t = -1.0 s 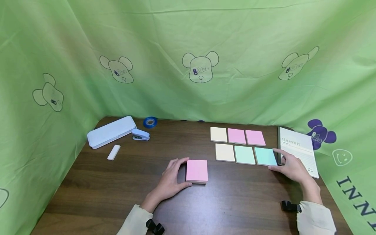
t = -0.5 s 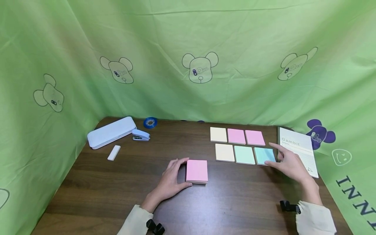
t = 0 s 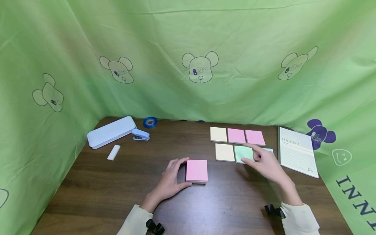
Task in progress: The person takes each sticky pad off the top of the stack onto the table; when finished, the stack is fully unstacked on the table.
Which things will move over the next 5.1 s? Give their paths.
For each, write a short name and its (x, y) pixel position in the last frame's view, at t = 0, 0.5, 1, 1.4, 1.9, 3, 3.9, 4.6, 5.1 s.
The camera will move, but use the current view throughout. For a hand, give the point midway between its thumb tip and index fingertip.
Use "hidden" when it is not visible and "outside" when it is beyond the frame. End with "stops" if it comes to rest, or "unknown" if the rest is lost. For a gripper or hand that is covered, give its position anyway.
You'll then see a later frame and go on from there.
pink sticky note pad: (197, 170) (197, 170) (197, 170) (201, 170) (219, 169) (225, 173) (227, 169) stops
pink sticky note pad: hidden hidden hidden (194, 170) (194, 170) (194, 170) (194, 170) (198, 171) (220, 170)
right hand: (246, 153) (220, 164) (206, 172) (210, 174) (227, 173) (232, 176) (205, 172) (206, 175) (227, 174)

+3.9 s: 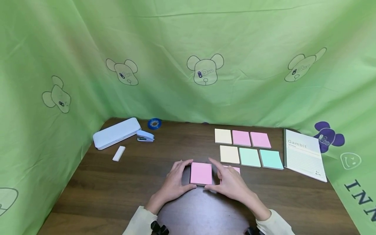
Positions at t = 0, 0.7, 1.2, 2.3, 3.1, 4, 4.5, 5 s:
pink sticky note pad: (201, 173) (203, 173) (226, 173) (255, 180) stops
mint green sticky note pad: hidden (199, 173) (199, 173) (199, 173) (199, 173) (199, 173) (201, 173) (206, 163)
right hand: (210, 175) (211, 177) (232, 177) (263, 183) (252, 180) (212, 174) (208, 177) (214, 165)

